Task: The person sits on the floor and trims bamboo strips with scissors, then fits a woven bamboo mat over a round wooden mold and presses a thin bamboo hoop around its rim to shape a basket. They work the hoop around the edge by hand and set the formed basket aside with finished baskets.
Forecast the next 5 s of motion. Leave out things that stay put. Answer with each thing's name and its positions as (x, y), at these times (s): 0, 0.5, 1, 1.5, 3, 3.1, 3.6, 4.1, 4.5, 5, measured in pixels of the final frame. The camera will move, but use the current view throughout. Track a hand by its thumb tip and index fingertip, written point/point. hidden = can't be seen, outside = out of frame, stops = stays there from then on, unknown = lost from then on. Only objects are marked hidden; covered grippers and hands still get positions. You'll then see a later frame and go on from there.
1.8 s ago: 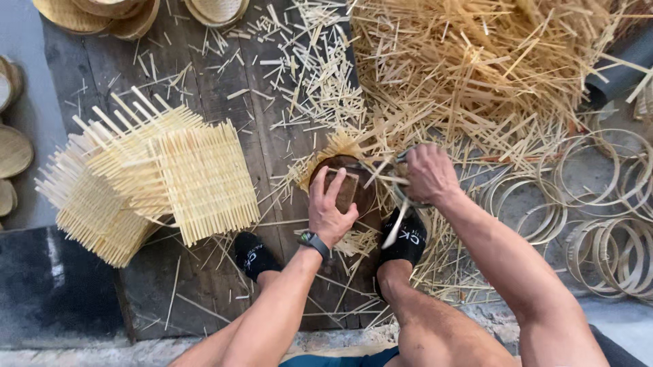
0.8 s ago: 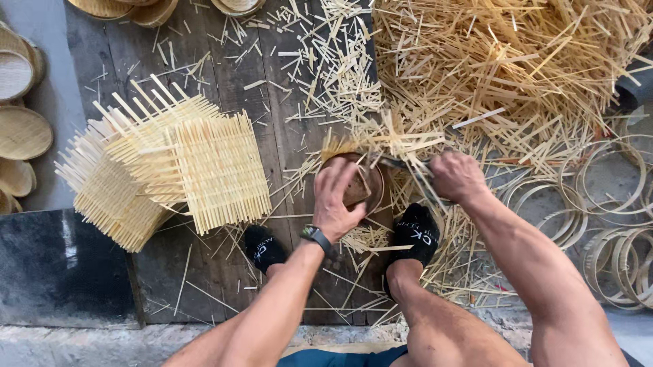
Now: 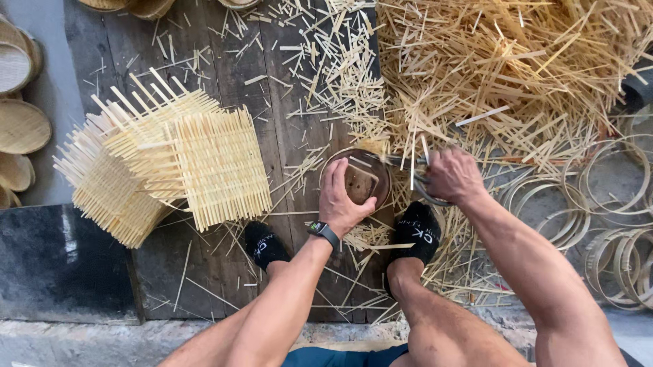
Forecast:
large metal scissors: (414, 169) (425, 157) (455, 139) stops
round dark wooden mold: (358, 181) (359, 186) (356, 202) (360, 198) (396, 189) (399, 185) (420, 178) (404, 182) (378, 179) (380, 170)
small round bamboo basket: (356, 180) (358, 184) (358, 195) (362, 194) (372, 169) (376, 164) (335, 161) outside stops
woven bamboo mat: (219, 168) (219, 168) (219, 168) (219, 168) (219, 168) (219, 168) (219, 168) (219, 168) (219, 168) (259, 154)
left hand: (370, 198)/(345, 158) (365, 209)/(360, 163) (351, 163)/(348, 165) (339, 158)/(337, 157) (377, 172)/(374, 158) (380, 169)/(374, 157) (326, 119)/(327, 126) (378, 142)/(376, 163) (334, 162)/(329, 157) (286, 173)/(285, 171)
right hand: (428, 173)/(444, 168) (436, 168)/(448, 165) (386, 186)/(390, 181) (388, 185)/(394, 184) (391, 179)/(388, 175) (397, 176)/(387, 180) (443, 177)/(423, 179) (426, 183)/(408, 182) (402, 178)/(398, 176) (422, 164)/(414, 165)

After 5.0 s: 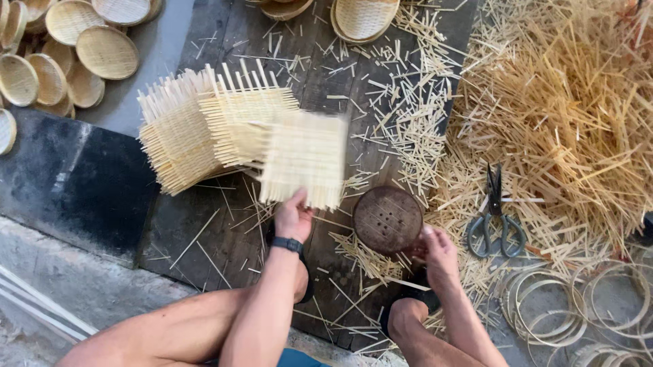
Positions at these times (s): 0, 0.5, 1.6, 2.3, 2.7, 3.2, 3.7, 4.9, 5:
woven bamboo mat: (303, 160) (384, 227) (346, 212) (385, 215) (385, 215) (385, 215) (385, 215) (385, 209) (383, 208)
thin bamboo hoop: hidden hidden hidden (464, 266) (460, 264) (462, 254) (416, 206) (383, 206) (381, 204)
left hand: (302, 188)/(302, 186) (338, 212)/(339, 208) (326, 250)/(325, 249) (424, 236)/(426, 207) (449, 208)/(452, 216) (424, 154)/(421, 202) (386, 151)/(389, 170) (356, 186)/(352, 181) (354, 185)/(350, 179)
right hand: (429, 229)/(420, 226) (410, 235)/(420, 221) (408, 218)/(435, 211) (529, 298)/(518, 295) (467, 224)/(472, 209) (438, 200)/(434, 191) (472, 164)/(463, 180) (419, 208)/(426, 203) (416, 207)/(423, 203)

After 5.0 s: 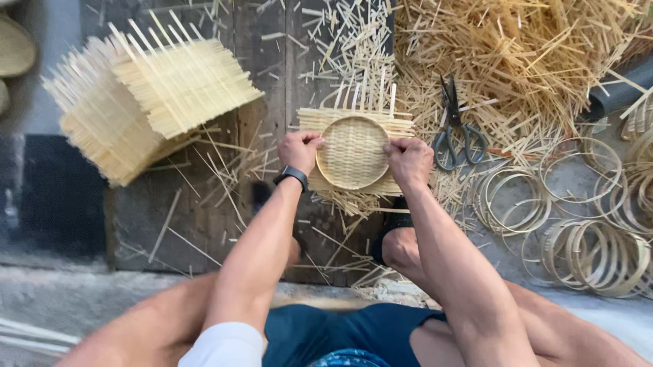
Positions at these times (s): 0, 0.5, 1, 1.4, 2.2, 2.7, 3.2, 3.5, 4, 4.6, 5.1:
large metal scissors: (454, 124) (454, 124) (454, 124) (454, 124) (454, 124) (454, 124) (454, 124) (454, 124) (454, 124) (441, 133) (445, 205)
round dark wooden mold: hidden hidden hidden hidden hidden hidden hidden hidden hidden (336, 160) (339, 184)
woven bamboo mat: (353, 153) (359, 152) (358, 158) (369, 158) (364, 151) (366, 157) (368, 163) (361, 183) (356, 166) (337, 158) (339, 181)
thin bamboo hoop: (353, 153) (360, 152) (359, 160) (371, 164) (364, 152) (366, 161) (368, 172) (362, 190) (356, 169) hidden hidden
left hand: (322, 140)/(317, 136) (329, 139)/(324, 136) (327, 148)/(323, 146) (366, 135)/(368, 127) (366, 116)/(367, 110) (363, 121)/(362, 120) (362, 133)/(361, 134) (360, 150)/(356, 152) (348, 137)/(344, 122) (319, 194)/(335, 186) (348, 205)/(337, 167)
right hand: (386, 147)/(392, 142) (393, 146)/(400, 140) (387, 156)/(393, 139) (347, 207)/(355, 157) (360, 181)/(360, 180) (345, 202)/(368, 177) (350, 207)/(349, 167) (371, 152)/(373, 154) (417, 136)/(418, 136) (419, 160)/(442, 143) (426, 228)/(434, 221)

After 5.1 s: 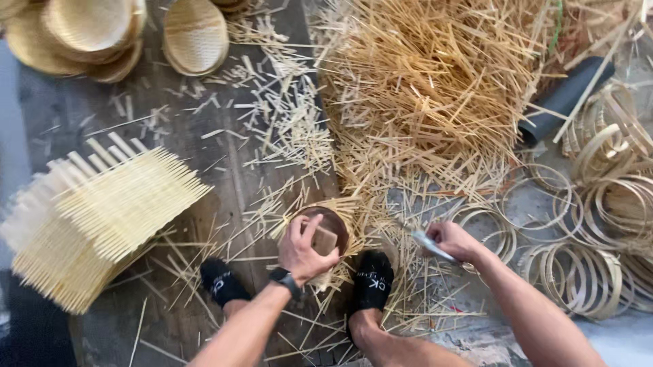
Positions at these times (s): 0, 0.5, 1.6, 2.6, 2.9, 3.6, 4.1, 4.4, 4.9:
large metal scissors: (423, 240) (365, 191) (401, 193) (454, 258) (470, 277) (480, 273) (496, 205) (512, 224) (390, 224)
round dark wooden mold: (320, 234) (283, 258) (283, 258) (104, 100) outside outside (55, 94) (249, 92) (319, 180)
woven bamboo mat: (318, 232) (293, 248) (293, 248) (115, 119) outside outside (64, 114) (240, 102) (319, 177)
heap of bamboo scraps: (428, 76) (430, 72) (493, 19) stops
left hand: (336, 249)/(318, 214) (312, 196)/(287, 139) (323, 197)/(288, 135) (154, 91)/(101, 45) (24, 157)/outside (77, 125)/outside (139, 91)/(68, 32) (279, 75)/(265, 34) (342, 182)/(309, 164)
right hand: (420, 253)/(427, 243) (360, 207)/(362, 203) (387, 219)/(398, 228) (464, 253)/(463, 251) (457, 229)/(458, 223) (467, 242)/(467, 243) (466, 237)/(465, 229) (465, 246)/(464, 239) (391, 232)/(412, 222)

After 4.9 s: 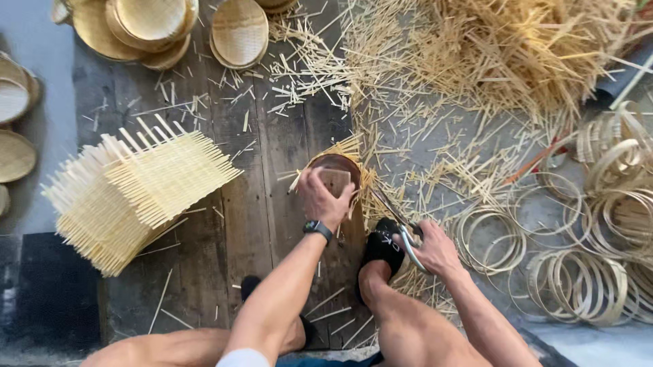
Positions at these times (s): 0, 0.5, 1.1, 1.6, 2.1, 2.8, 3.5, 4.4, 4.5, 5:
large metal scissors: (400, 226) (390, 206) (403, 200) (394, 197) (392, 195) (384, 201) stops
round dark wooden mold: (334, 179) (347, 202) (346, 206) (345, 205) (342, 211) (341, 212) (335, 213) (335, 217) (335, 218) (332, 213)
woven bamboo mat: (334, 176) (345, 200) (344, 204) (340, 203) (337, 209) (338, 210) (333, 211) (331, 216) (331, 217) (330, 212)
left hand: (353, 186)/(323, 166) (357, 221)/(340, 183) (346, 232)/(347, 189) (347, 226)/(337, 184) (339, 228)/(338, 187) (351, 232)/(327, 189) (354, 227)/(316, 193) (335, 236)/(341, 200) (334, 238)/(343, 201) (343, 234)/(332, 195)
right hand: (397, 238)/(419, 231) (397, 227)/(418, 218) (420, 206)/(429, 200) (414, 207)/(423, 198) (412, 209)/(425, 201) (394, 218)/(413, 201) (395, 216)/(416, 198) (391, 215)/(406, 197) (393, 213)/(404, 195) (394, 211)/(409, 201)

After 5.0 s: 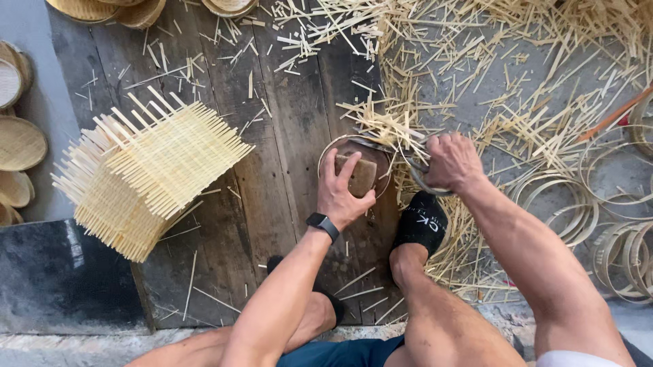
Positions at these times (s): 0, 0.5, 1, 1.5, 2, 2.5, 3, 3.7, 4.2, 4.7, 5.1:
large metal scissors: (414, 157) (419, 154) (474, 122) stops
round dark wooden mold: (358, 171) (359, 174) (362, 187) (362, 181) (365, 175) (366, 171) (403, 172) (433, 166) (384, 153) (365, 159) hidden
woven bamboo mat: (356, 170) (358, 172) (366, 178) (364, 177) (366, 173) (366, 172) (382, 154) outside outside stops
woven bamboo mat: (179, 157) (179, 157) (179, 157) (179, 157) (179, 157) (179, 157) (179, 157) (179, 157) (179, 157) (190, 122) (350, 165)
left hand: (370, 192)/(357, 152) (361, 202)/(366, 162) (364, 151)/(357, 142) (337, 142)/(333, 138) (334, 166)/(328, 164) (352, 189)/(355, 187) (382, 159)/(380, 145) (257, 78)/(273, 80) (357, 143)/(348, 137) (238, 141)/(240, 138) (369, 207)/(372, 190)
right hand: (425, 164)/(443, 152) (434, 165)/(449, 159) (389, 175)/(391, 170) (389, 178)/(394, 177) (393, 178)/(395, 182) (391, 185)/(389, 189) (389, 168)/(390, 165) (454, 166)/(438, 167) (420, 167)/(410, 146) (414, 162)/(407, 160) (396, 154)/(398, 144)

